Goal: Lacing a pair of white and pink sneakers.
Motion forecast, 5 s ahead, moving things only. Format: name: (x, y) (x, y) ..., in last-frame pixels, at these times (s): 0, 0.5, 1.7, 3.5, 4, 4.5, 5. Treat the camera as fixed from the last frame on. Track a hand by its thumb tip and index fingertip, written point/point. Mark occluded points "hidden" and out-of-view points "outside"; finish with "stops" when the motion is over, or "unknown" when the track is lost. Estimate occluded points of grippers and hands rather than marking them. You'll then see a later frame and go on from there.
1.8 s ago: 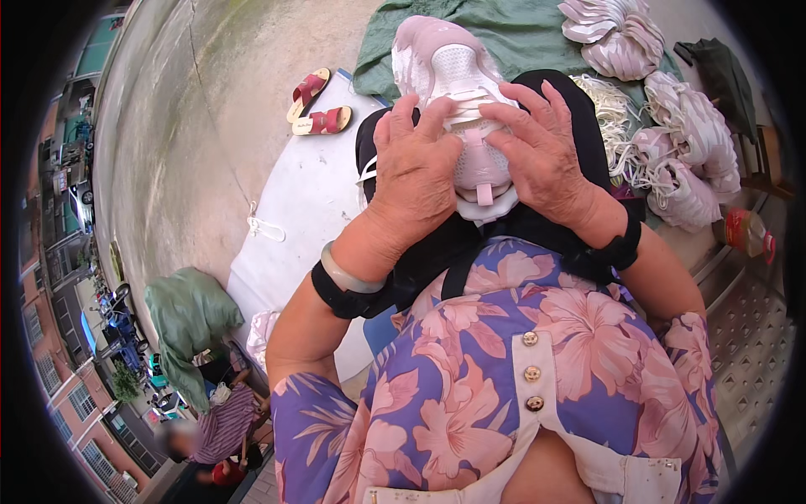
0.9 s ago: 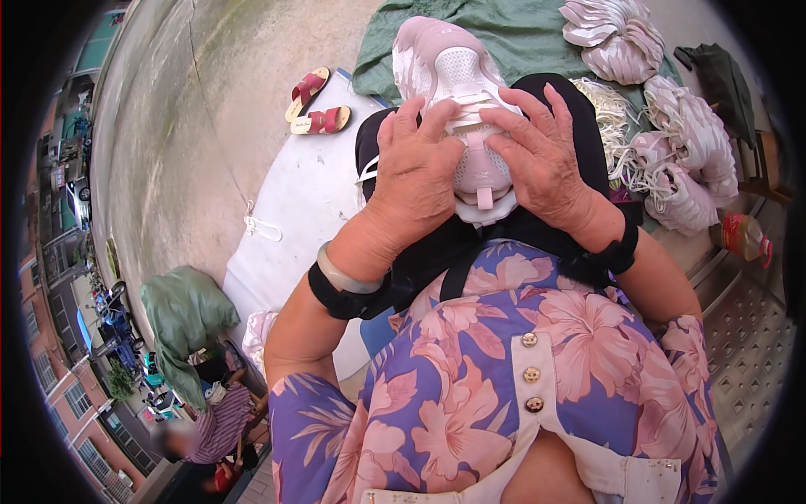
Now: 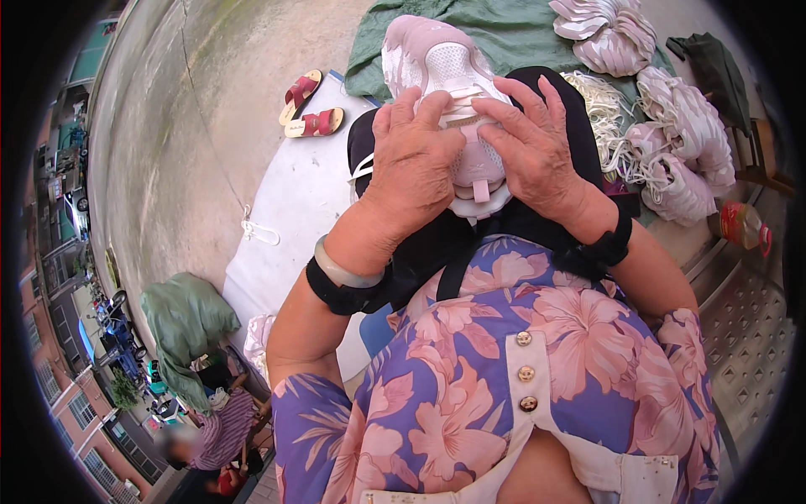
white shoelace: (461, 102) (461, 100) (473, 102) (474, 129) stops
left hand: (447, 154)/(459, 144) (455, 144)/(458, 137) (465, 142)/(469, 138) (384, 165)/(379, 165) (397, 136)/(381, 153) (437, 148)/(431, 134) (392, 183)/(379, 193)
right hand: (500, 146)/(492, 136) (501, 132)/(492, 124) (511, 132)/(501, 120) (605, 138)/(602, 120) (552, 137)/(542, 120) (545, 134)/(544, 124) (568, 127)/(566, 116)

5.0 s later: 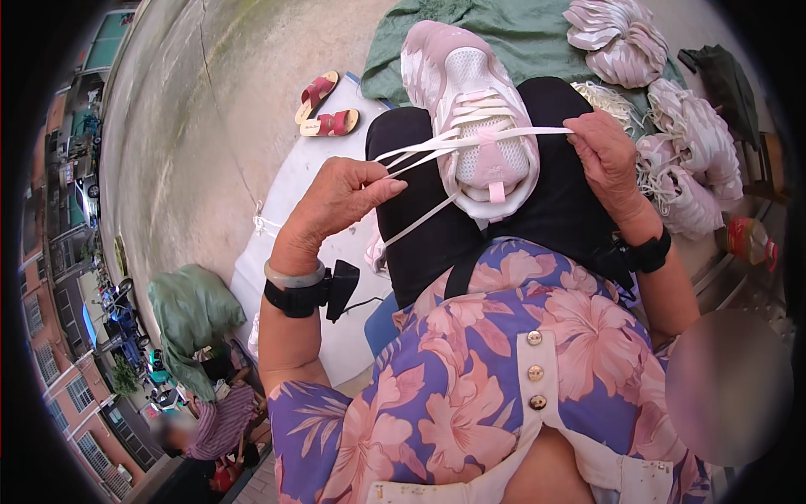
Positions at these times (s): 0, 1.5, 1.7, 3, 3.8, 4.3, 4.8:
left hand: (402, 185)/(389, 194) (473, 163)/(457, 130) (444, 159)/(443, 137) (411, 175)/(416, 197) (416, 126)/(430, 135) (433, 143)/(438, 140) (435, 148)/(439, 148)
right hand: (575, 135)/(573, 125) (538, 148)/(536, 123) (562, 146)/(556, 124) (559, 161)/(555, 175) (552, 103)/(546, 104) (543, 125)/(542, 115) (540, 123)/(544, 117)

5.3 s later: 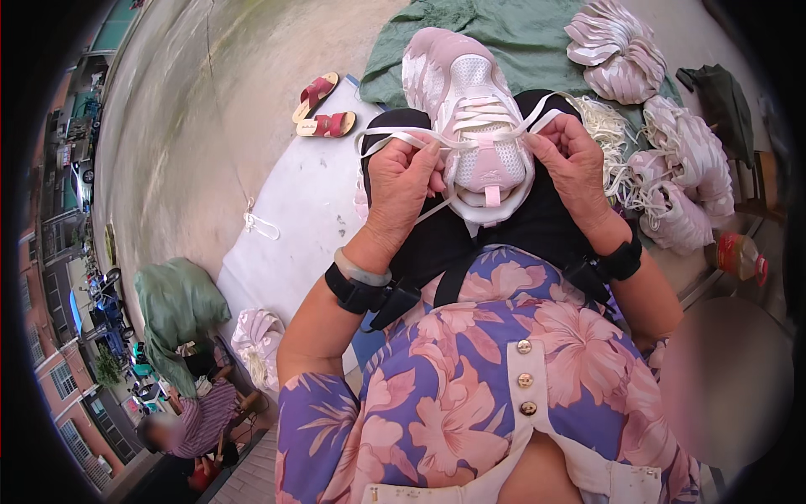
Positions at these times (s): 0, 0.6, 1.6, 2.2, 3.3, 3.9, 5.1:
white and pink sneaker upper: (475, 118) (463, 114) (462, 113) (474, 119) (466, 106) (471, 102) (466, 121)
white shoelace: (482, 137) (465, 123) (456, 125) (481, 139) (503, 129) (502, 119) (474, 143)
left hand: (434, 145)/(439, 147) (456, 137)/(449, 136) (444, 161)/(448, 140) (438, 163)/(434, 147) (497, 157)/(493, 143) (497, 146)/(491, 135) (420, 158)/(423, 131)
right hand: (530, 140)/(538, 137) (481, 160)/(478, 149) (464, 152)/(463, 150) (617, 235)/(619, 234) (515, 171)/(521, 139) (515, 165)/(510, 141) (520, 191)/(531, 158)

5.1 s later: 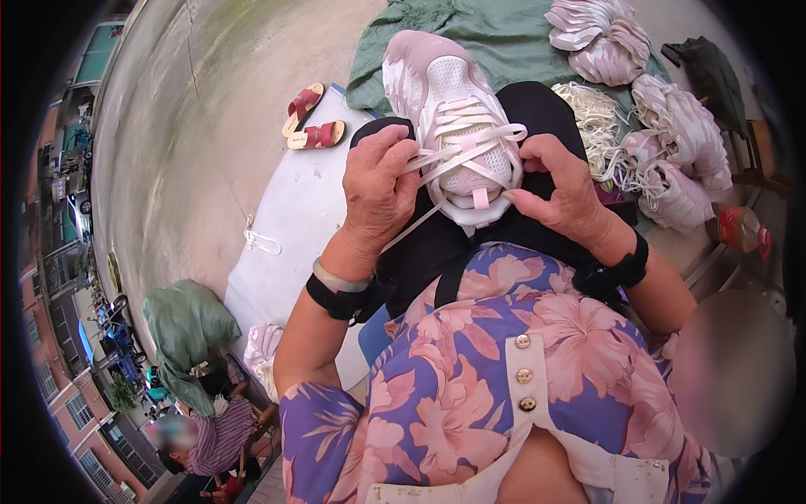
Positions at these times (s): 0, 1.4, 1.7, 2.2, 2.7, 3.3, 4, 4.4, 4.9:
white shoelace: (466, 145) (470, 144) (462, 143) (457, 139) (466, 150) (459, 149) (473, 135) (474, 134) (480, 133)
left hand: (413, 164)/(413, 137) (468, 285)/(460, 274) (517, 312)/(508, 296) (502, 305)/(495, 291) (342, 207)/(338, 203) (434, 201)/(433, 232) (491, 169)/(492, 168) (491, 169)/(491, 166) (500, 166)/(499, 161)
right hand: (516, 189)/(524, 155) (533, 158)/(532, 143) (496, 193)/(498, 177) (472, 172)/(467, 160) (631, 178)/(628, 168) (561, 177)/(563, 206) (523, 146)/(514, 147) (518, 146)/(514, 149) (518, 150)/(517, 153)

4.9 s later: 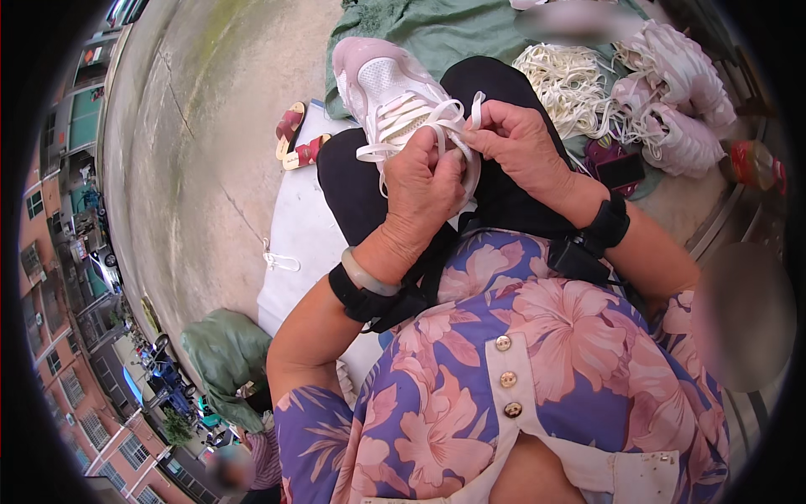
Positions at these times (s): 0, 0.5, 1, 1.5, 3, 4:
white and pink sneaker upper: (403, 117) (395, 101) (393, 106) (394, 114) (379, 116) (386, 108)
white shoelace: (424, 126) (416, 95) (411, 107) (405, 129) (398, 125) (406, 110)
left hand: (455, 154)/(453, 148) (446, 123)/(446, 122) (443, 134)/(446, 135) (376, 213)/(384, 218) (356, 149)/(362, 153) (384, 130)/(380, 134)
right hand: (466, 133)/(469, 136) (462, 102)/(465, 111) (457, 111)/(458, 115) (463, 105)/(459, 107) (417, 162)/(418, 169) (414, 155)/(415, 161)

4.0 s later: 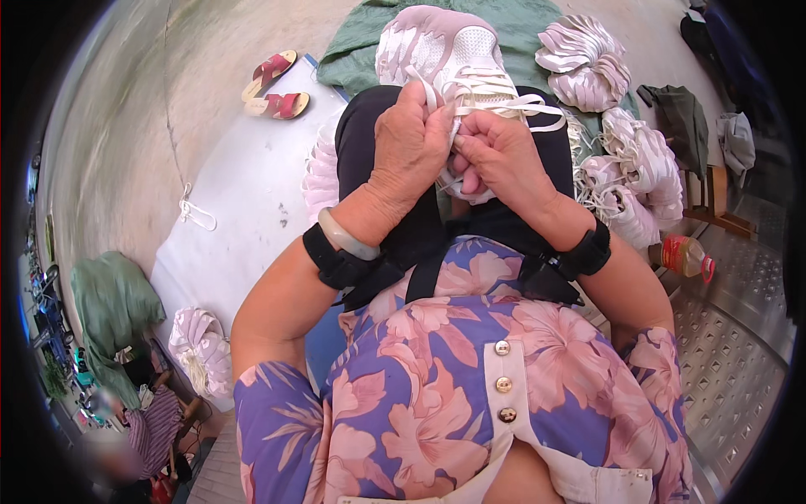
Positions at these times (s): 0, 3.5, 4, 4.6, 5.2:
white and pink sneaker upper: (463, 88) (458, 132) (489, 89) (526, 99) (503, 78)
white shoelace: (482, 101) (482, 154) (480, 105) (516, 102) (585, 33)
bunch of laced pink sneaker uppers: (321, 173) (321, 173) (291, 189) (315, 99) (298, 113)
white bundling string: hidden (391, 109) (293, 118) (164, 40) hidden
left hand: (450, 106)/(439, 108) (382, 62)/(393, 110) (291, 41)/(267, 74) unknown

